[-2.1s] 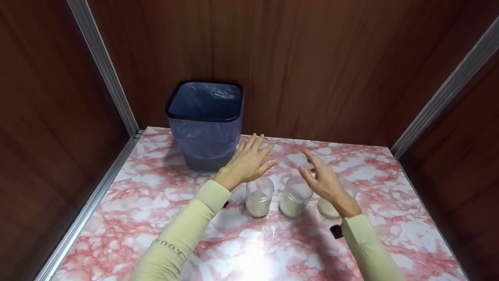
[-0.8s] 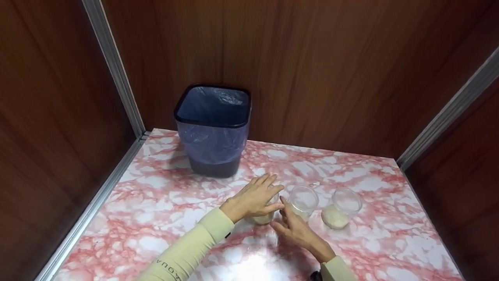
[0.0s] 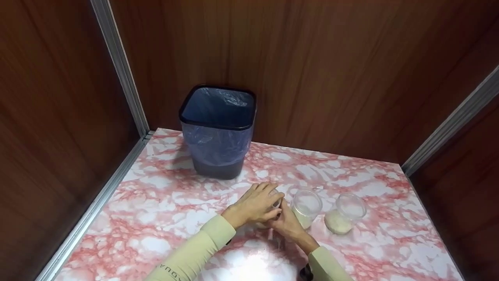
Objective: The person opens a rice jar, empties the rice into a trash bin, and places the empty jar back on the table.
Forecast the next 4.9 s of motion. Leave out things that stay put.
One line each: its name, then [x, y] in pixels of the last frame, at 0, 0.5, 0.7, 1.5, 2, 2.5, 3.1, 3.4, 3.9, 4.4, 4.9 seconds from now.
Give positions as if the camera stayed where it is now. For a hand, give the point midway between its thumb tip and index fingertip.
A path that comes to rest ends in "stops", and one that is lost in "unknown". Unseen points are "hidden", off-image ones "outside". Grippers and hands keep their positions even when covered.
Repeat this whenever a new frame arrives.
clear plastic jar: [269, 215] [270, 220] [280, 227] [280, 208] [298, 239] [289, 229] [303, 172] [296, 155] [282, 138] [280, 126] [274, 113]
clear round jar lid: hidden [273, 198] [281, 206] [283, 188] [297, 233] [288, 215] [260, 202] [262, 218] hidden hidden hidden
left hand: [285, 200] [291, 197] [301, 206] [300, 186] [318, 241] [310, 215] [279, 197] [281, 217] [280, 252] [277, 261] [278, 261]
right hand: [272, 203] [275, 205] [285, 212] [274, 200] unknown

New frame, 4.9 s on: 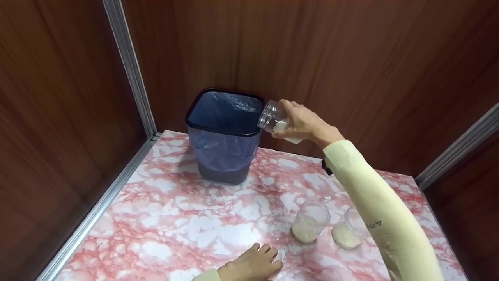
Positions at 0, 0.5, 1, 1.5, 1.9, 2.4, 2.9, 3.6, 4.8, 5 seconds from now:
clear plastic jar: [282, 122] [278, 114] [274, 112] [272, 110] [270, 109] [266, 108] [262, 108] [255, 109] [260, 104] [270, 103]
right hand: [279, 119] [275, 113] [272, 110] [272, 109] [271, 107] [267, 104] [264, 100] [248, 108] [261, 97] [270, 97]

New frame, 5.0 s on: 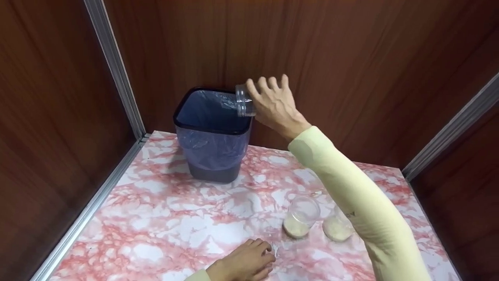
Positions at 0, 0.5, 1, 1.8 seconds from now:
clear plastic jar: [257, 100] [275, 113] [303, 156] [298, 252]
left hand: [276, 262] [272, 246] [256, 220] [271, 213]
right hand: [257, 94] [279, 108] [306, 153] [308, 243]

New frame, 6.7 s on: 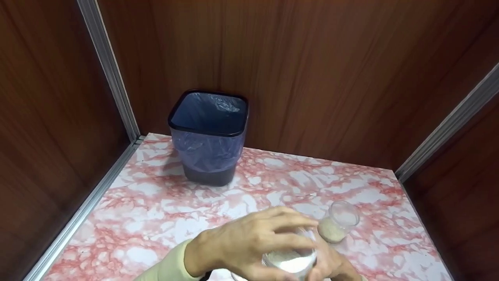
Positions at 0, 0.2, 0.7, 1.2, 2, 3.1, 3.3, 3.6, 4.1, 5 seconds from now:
clear plastic jar: [290, 263] [286, 256] [293, 231] [288, 183] [274, 135] [264, 114] [260, 113] [256, 111] [254, 110] [251, 107]
clear round jar lid: [289, 249] [283, 237] [229, 205] [214, 209] [214, 232] hidden hidden hidden hidden hidden
left hand: [309, 259] [303, 245] [251, 197] [230, 205] [226, 226] [227, 230] stops
right hand: [294, 253] [290, 246] [295, 214] [288, 175] [273, 128] [259, 112] [256, 110] [253, 109] [252, 107] [250, 106]

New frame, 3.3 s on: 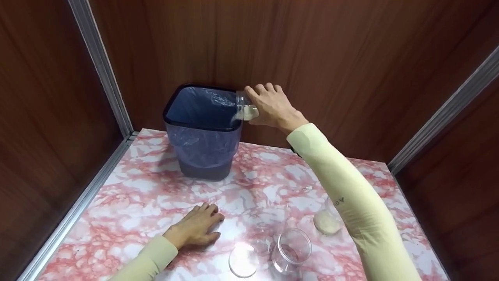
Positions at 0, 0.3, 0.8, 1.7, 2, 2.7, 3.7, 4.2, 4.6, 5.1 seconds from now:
clear plastic jar: [257, 107] [253, 105] [251, 105] [247, 101] [246, 101] [240, 99] [231, 100] [229, 99] [233, 93] [234, 97]
right hand: [253, 105] [249, 103] [249, 102] [247, 100] [245, 99] [238, 95] [221, 104] [219, 101] [227, 90] [233, 92]

